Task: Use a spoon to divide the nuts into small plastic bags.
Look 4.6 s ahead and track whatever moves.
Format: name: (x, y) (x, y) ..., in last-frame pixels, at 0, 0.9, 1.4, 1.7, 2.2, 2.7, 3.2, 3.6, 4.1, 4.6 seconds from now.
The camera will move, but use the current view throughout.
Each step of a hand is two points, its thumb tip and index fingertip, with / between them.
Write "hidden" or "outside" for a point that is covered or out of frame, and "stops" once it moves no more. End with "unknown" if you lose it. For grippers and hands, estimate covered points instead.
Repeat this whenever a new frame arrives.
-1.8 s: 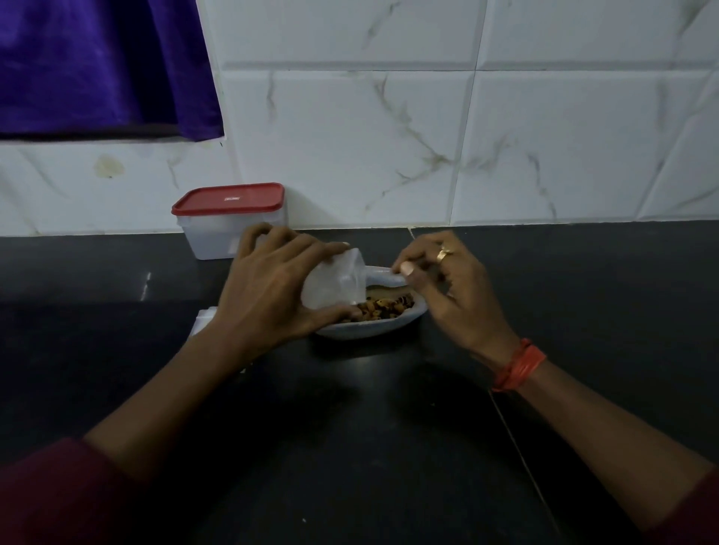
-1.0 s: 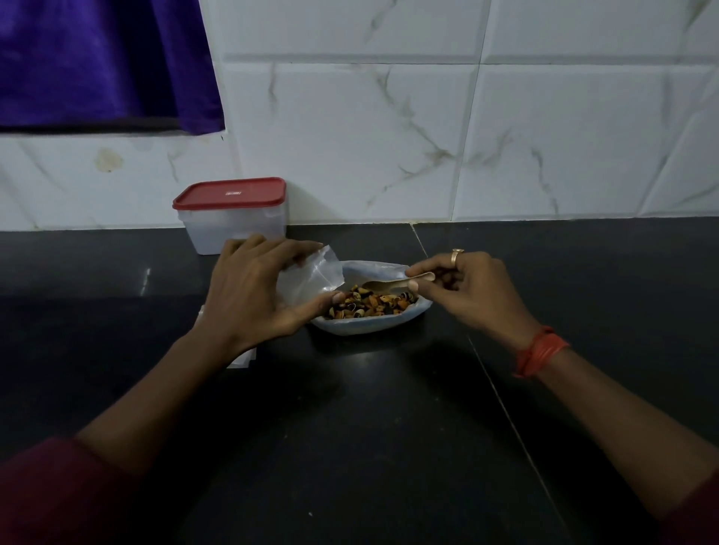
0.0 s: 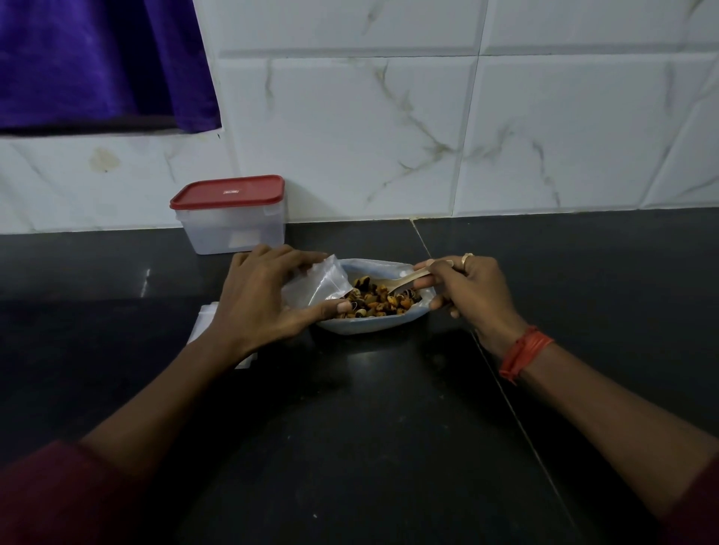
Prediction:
wooden spoon: (406, 281) (410, 271) (375, 269) (378, 258) (433, 271) (428, 266) (419, 277) (427, 278) (411, 283) (408, 281)
left hand: (338, 307)/(324, 259) (346, 305)/(330, 258) (354, 298)/(336, 257) (349, 292)/(334, 250) (333, 278)/(320, 251) (343, 286)/(325, 250) (344, 297)/(331, 254) (340, 295)/(331, 252) (344, 299)/(333, 256) (345, 302)/(333, 258)
right hand: (433, 262)/(418, 268) (444, 253)/(429, 257) (397, 265)/(384, 258) (402, 264)/(394, 247) (442, 253)/(441, 254) (434, 258)/(429, 254) (434, 262)/(424, 265) (437, 259)/(430, 266) (428, 268)/(417, 272) (432, 266)/(417, 270)

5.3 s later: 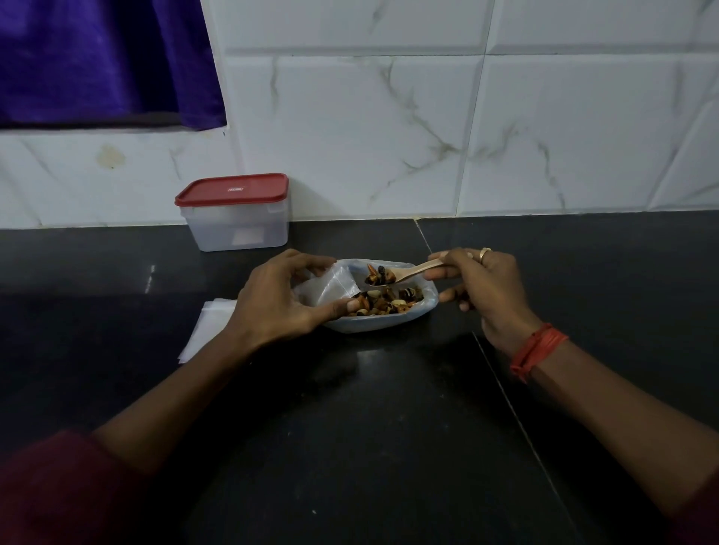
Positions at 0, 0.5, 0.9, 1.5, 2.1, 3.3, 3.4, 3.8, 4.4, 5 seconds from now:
wooden spoon: (410, 271) (389, 273) (374, 268) (414, 257) (407, 285) (399, 292) (395, 291) (395, 291) (406, 283) (392, 273)
small clear zip bag: (327, 289) (330, 288) (329, 286) (316, 284) (316, 299) stops
left hand: (353, 302)/(334, 258) (357, 304)/(339, 264) (353, 299)/(341, 259) (334, 285)/(326, 255) (324, 317)/(326, 266) (321, 310)/(323, 269) (321, 310)/(325, 269) (322, 304)/(325, 267) (329, 301)/(325, 264) (336, 299)/(328, 263)
right hand: (445, 255)/(430, 261) (420, 258)/(406, 261) (394, 278)/(385, 261) (433, 249)/(426, 244) (418, 287)/(409, 271) (411, 279)/(407, 282) (407, 281)/(403, 288) (403, 280)/(401, 288) (427, 268)/(420, 273) (429, 258)/(418, 260)

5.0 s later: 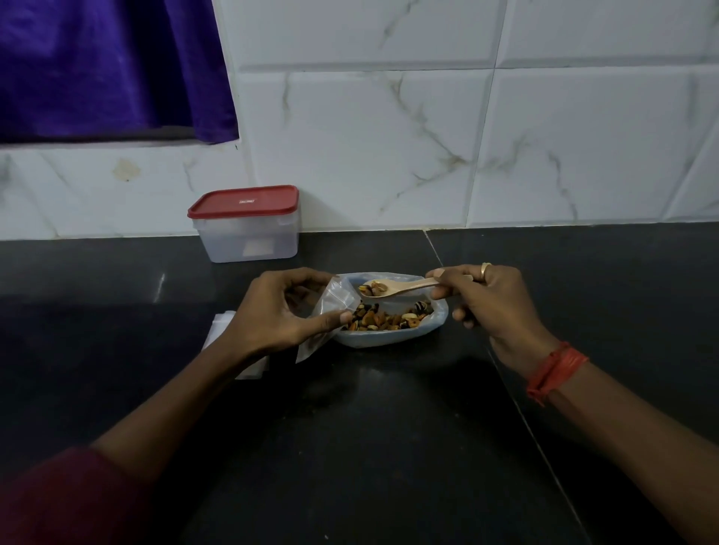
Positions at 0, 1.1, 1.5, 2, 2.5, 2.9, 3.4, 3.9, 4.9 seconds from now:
wooden spoon: (404, 287) (407, 290) (409, 297) (408, 300) (398, 305) (399, 303) (402, 292) (381, 286) (398, 265)
small clear zip bag: (329, 309) (330, 306) (324, 313) (319, 313) (317, 310) (321, 310) (322, 312) (324, 316) (316, 297)
left hand: (348, 314)/(340, 277) (344, 313)/(337, 263) (341, 325)/(333, 265) (327, 334)/(323, 282) (323, 322)/(322, 278) (327, 321)/(323, 273) (330, 322)/(327, 277) (344, 326)/(331, 275) (325, 302)/(309, 247)
right hand: (441, 272)/(430, 274) (421, 287)/(412, 276) (422, 289)/(413, 281) (420, 295)/(412, 287) (415, 296)/(408, 300) (418, 294)/(410, 298) (434, 281)/(421, 284) (416, 275)/(402, 276) (424, 265)/(416, 253)

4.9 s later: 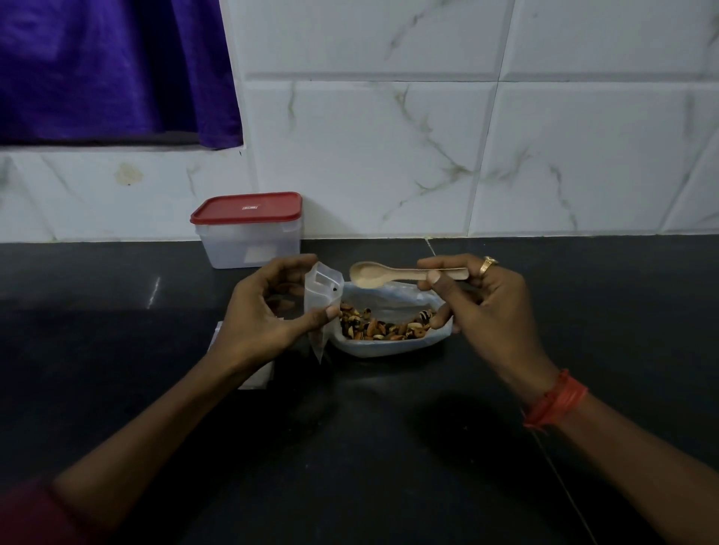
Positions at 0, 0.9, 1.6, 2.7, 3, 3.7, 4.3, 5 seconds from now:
wooden spoon: (407, 274) (379, 311) (391, 297) (413, 297) (413, 308) (423, 309) (414, 313) (409, 310)
left hand: (332, 311)/(316, 255) (332, 316)/(317, 259) (334, 317)/(319, 260) (338, 325)/(329, 271) stops
right hand: (433, 274)/(424, 263) (407, 316)/(387, 302) (420, 294)/(407, 287) (431, 304)/(427, 290) (420, 313)/(411, 292) (434, 302)/(427, 296) (427, 305)/(421, 303) (433, 299)/(424, 311)

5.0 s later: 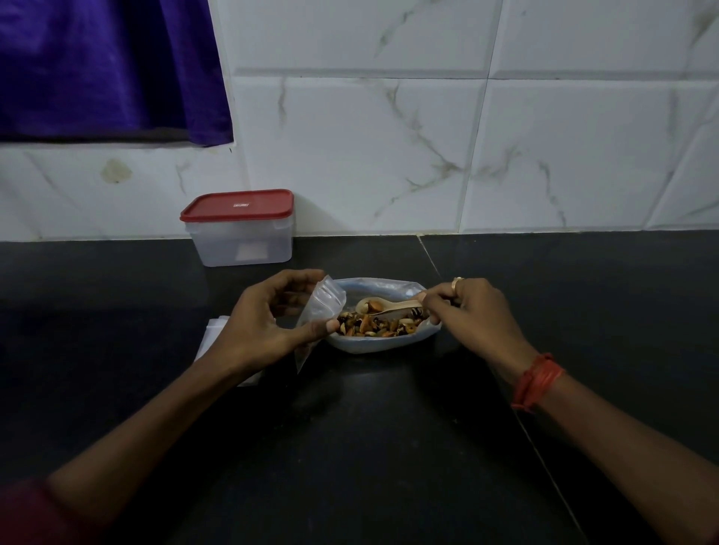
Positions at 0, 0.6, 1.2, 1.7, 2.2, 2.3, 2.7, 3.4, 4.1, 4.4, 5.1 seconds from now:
wooden spoon: (400, 306) (373, 287) (400, 275) (384, 317) stops
small clear zip bag: (320, 314) (321, 313) (315, 308) (326, 314) (350, 329) (368, 338) (355, 331) (350, 332) (364, 318) (367, 345) (370, 348)
left hand: (331, 325)/(323, 272) (338, 319)/(323, 266) (326, 311)/(314, 259) (348, 324)/(326, 266) (343, 318)/(334, 265) (330, 302)/(326, 265) (358, 330)/(353, 279) (374, 362)/(374, 343) (363, 327)/(367, 313) (349, 311)/(352, 303) (367, 315)/(363, 310)
right hand: (424, 295)/(415, 306) (396, 284)/(385, 278) (422, 271)/(413, 262) (375, 308)/(369, 268) (377, 306)/(375, 309) (388, 305)/(386, 309) (378, 310)/(384, 304) (368, 320)/(365, 292) (377, 315)/(375, 288) (372, 317)/(373, 303) (374, 316)/(376, 312)

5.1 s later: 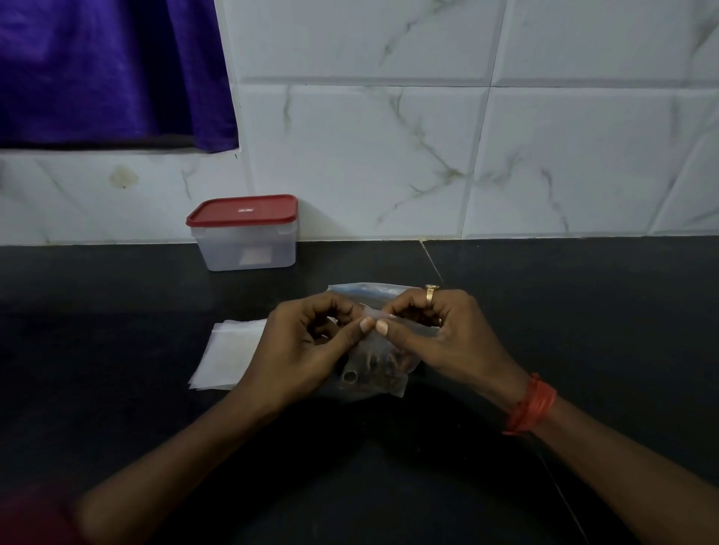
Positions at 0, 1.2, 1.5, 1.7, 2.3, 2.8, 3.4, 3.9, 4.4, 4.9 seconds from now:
small clear zip bag: (376, 354) (370, 307) (433, 258) (452, 262) (455, 282) (474, 284) stops
small clear zip bag: (229, 354) (229, 354) (229, 354) (229, 354) (229, 354) (229, 354) (229, 354) (251, 365) (245, 363) (250, 366)
left hand: (372, 320)/(368, 315) (317, 280)/(329, 269) (277, 263)/(270, 241) (265, 263)/(250, 237) (264, 266)/(248, 242) (268, 291)/(272, 287) (259, 339)/(264, 316) (252, 331)/(256, 322) (238, 322)/(247, 305) (249, 320)/(260, 311)
right hand: (378, 322)/(380, 317) (377, 319)/(378, 298) (440, 245)/(435, 235) (458, 257)/(458, 259) (444, 298)/(441, 286) (440, 270)/(432, 258) (390, 331)/(374, 309) stops

